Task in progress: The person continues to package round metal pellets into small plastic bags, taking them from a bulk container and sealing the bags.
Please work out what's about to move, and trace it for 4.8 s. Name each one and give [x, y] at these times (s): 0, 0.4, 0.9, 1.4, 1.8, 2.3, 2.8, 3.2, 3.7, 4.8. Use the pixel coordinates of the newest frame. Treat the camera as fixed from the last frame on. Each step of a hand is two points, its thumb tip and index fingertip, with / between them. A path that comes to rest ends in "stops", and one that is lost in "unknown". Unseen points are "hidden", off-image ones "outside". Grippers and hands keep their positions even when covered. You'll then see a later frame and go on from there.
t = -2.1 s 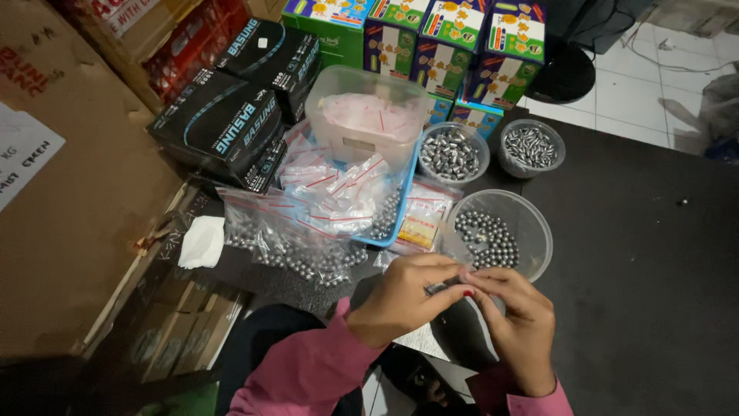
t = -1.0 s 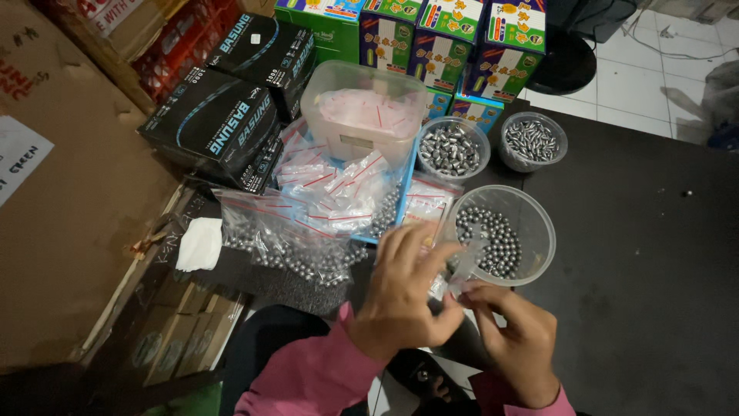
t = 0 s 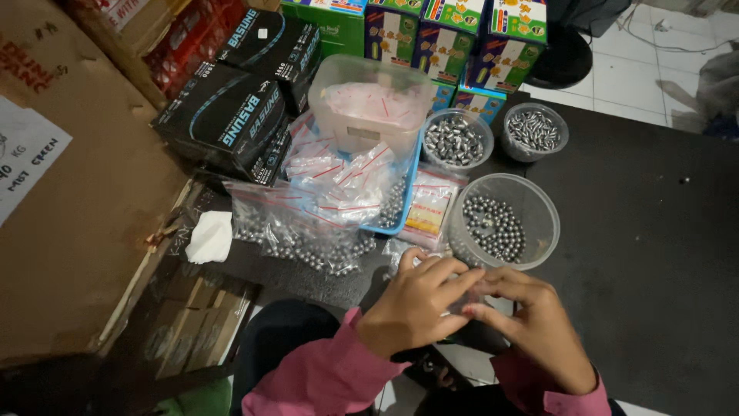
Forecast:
small clear zip bag: [471, 296] [420, 259] [425, 261] [430, 256] [432, 251] [431, 251] [428, 248] [433, 253] [444, 258] [443, 261]
left hand: [472, 308]/[480, 273] [429, 252]/[449, 244] [435, 252]/[452, 245] [397, 216]/[453, 250] [410, 218]/[460, 235] [412, 217]/[464, 237] [402, 225]/[452, 231] [423, 232]/[458, 230] [437, 241]/[449, 244] [435, 235]/[461, 238]
right hand: [466, 312]/[469, 293] [495, 213]/[490, 208] [463, 227]/[459, 222] [474, 235]/[468, 231] [479, 215]/[474, 205] [481, 202]/[475, 198] [488, 199]/[483, 192] [486, 201]/[483, 194] [465, 235]/[459, 225] [464, 229]/[452, 228]

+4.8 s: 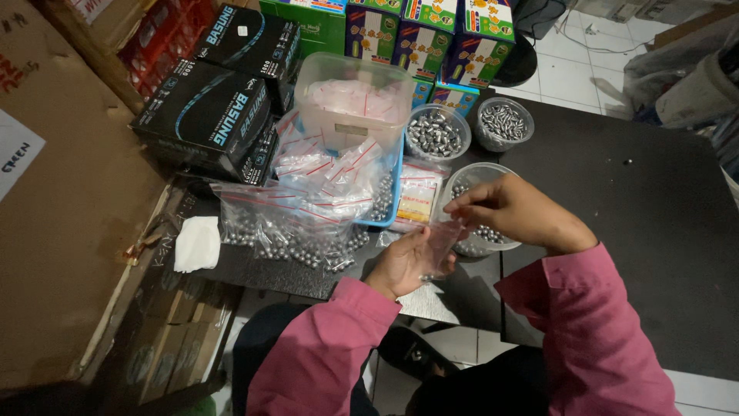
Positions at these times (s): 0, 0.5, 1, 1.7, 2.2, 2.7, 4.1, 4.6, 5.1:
small clear zip bag: [439, 248] [437, 249] [437, 249] [423, 244] [418, 237] [421, 238] [431, 246] [436, 247] [494, 232]
left hand: [429, 224]/[453, 226] [430, 233]/[452, 231] [430, 228]/[454, 226] [409, 218]/[443, 213] [400, 206]/[437, 205] [406, 210]/[441, 208] [427, 224]/[454, 222] [429, 226]/[456, 225] [482, 248]/[485, 223]
right hand: [459, 216]/[447, 216] [459, 214]/[442, 212] [451, 218]/[437, 199] [458, 224]/[451, 196] [460, 221]/[456, 212] [475, 204]/[469, 200] [453, 220]/[444, 192] [446, 244]/[443, 236] [522, 218]/[525, 220]

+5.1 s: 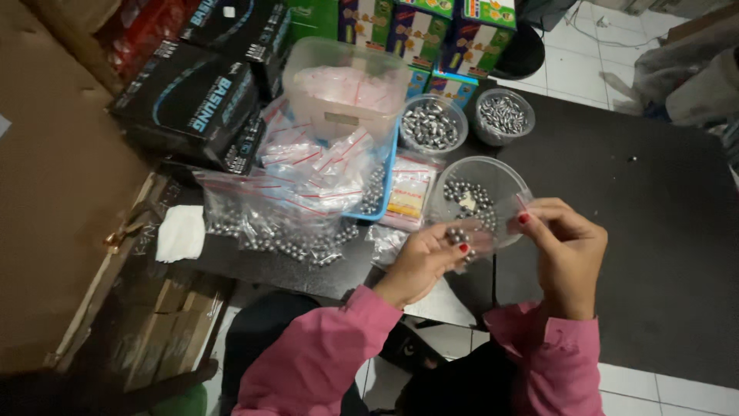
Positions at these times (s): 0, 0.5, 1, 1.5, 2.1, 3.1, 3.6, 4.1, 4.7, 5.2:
small clear zip bag: [487, 229] [508, 241] [508, 246] [473, 254] [481, 266] [368, 269] [347, 251] stops
small clear zip bag: hidden hidden hidden hidden hidden hidden hidden [389, 243] [460, 240] [460, 275]
left hand: [473, 246]/[479, 220] [488, 257]/[500, 243] [484, 261]/[499, 251] [481, 246]/[480, 241] [480, 265]/[477, 262] [365, 249]/[365, 253] [329, 219]/[332, 199] [366, 228]/[375, 209] [438, 250]/[432, 233] [466, 277]/[452, 269]
right hand: [516, 215]/[520, 217] [542, 223]/[545, 227] [546, 229]/[545, 232] [479, 256]/[482, 248] [483, 268]/[502, 240] [415, 263]/[416, 252] [401, 234]/[402, 223] [404, 245]/[399, 226] [492, 251]/[493, 250] [458, 283]/[462, 274]

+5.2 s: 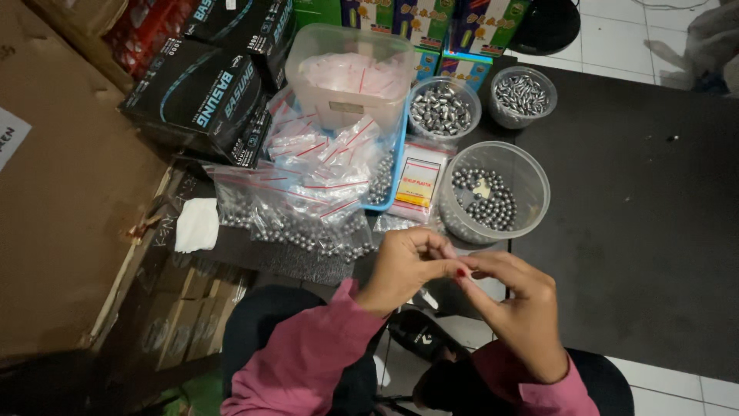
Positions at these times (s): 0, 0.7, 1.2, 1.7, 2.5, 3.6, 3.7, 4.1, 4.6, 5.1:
small clear zip bag: [460, 266] [451, 252] [463, 261] [462, 267] [453, 256] [431, 244] [425, 232] [430, 231] [429, 238] [429, 242]
left hand: [468, 269]/[453, 260] [445, 245]/[437, 227] [460, 286]/[473, 226] [464, 283]/[474, 236] [456, 275]/[470, 247] [430, 215]/[451, 223] [420, 205]/[445, 210] [419, 201]/[445, 210] [418, 203]/[453, 209] [419, 205]/[451, 214]
right hand: [456, 275]/[460, 265] [465, 268]/[448, 253] [474, 273]/[460, 254] [460, 275]/[452, 259] [486, 187]/[478, 181] [472, 190]/[468, 181] [478, 184]/[476, 173] [437, 201]/[434, 189] [443, 213]/[433, 209] [444, 213]/[436, 212]

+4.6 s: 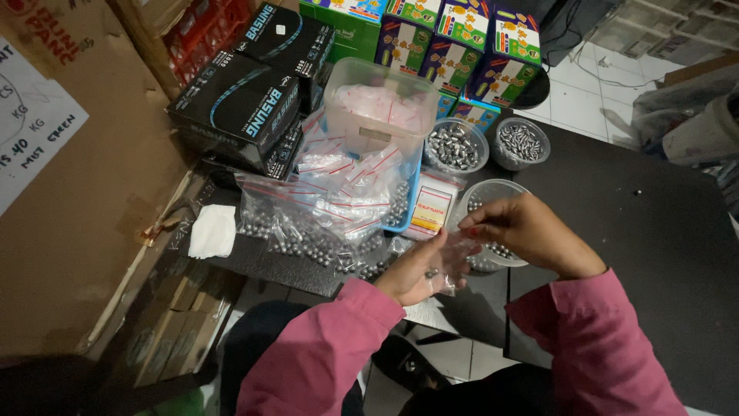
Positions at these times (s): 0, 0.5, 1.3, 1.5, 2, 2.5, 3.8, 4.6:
small clear zip bag: [451, 260] [453, 263] [452, 263] [450, 260] [447, 265] [434, 245] [426, 234] [451, 246]
left hand: [444, 227]/[474, 235] [447, 229]/[474, 239] [446, 228]/[473, 239] [448, 227]/[473, 239] [449, 229]/[476, 243] [415, 220]/[458, 216] [401, 201]/[447, 198] [440, 216]/[474, 218]
right hand: [470, 237]/[460, 233] [472, 238]/[463, 236] [477, 235]/[464, 227] [474, 229]/[461, 223] [463, 249]/[455, 240] [474, 229]/[471, 218] [485, 200]/[487, 193] [470, 208]/[469, 195]

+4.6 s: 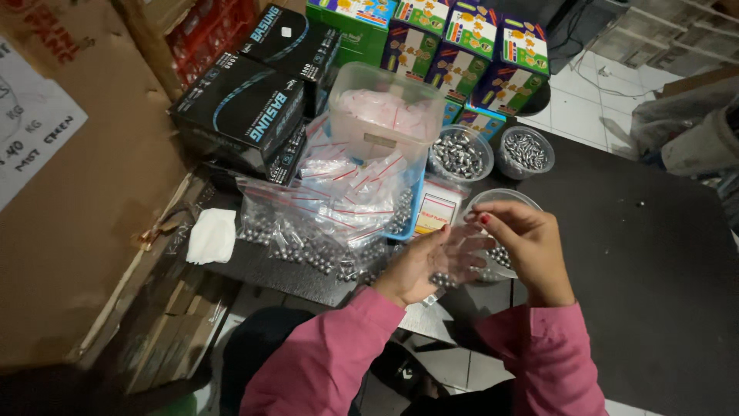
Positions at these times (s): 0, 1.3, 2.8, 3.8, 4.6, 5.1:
small clear zip bag: [455, 257] [498, 236] [460, 266] [297, 233] [311, 242] [309, 242]
left hand: [445, 226]/[479, 228] [479, 272]/[487, 239] [447, 262]/[444, 261] [286, 222]/[287, 217] [302, 224]/[305, 225] [300, 220]/[304, 217]
right hand: [476, 219]/[475, 205] [531, 220]/[532, 229] [461, 270]/[482, 247] [320, 229]/[317, 214] [371, 278]/[369, 277] [426, 289]/[436, 266]

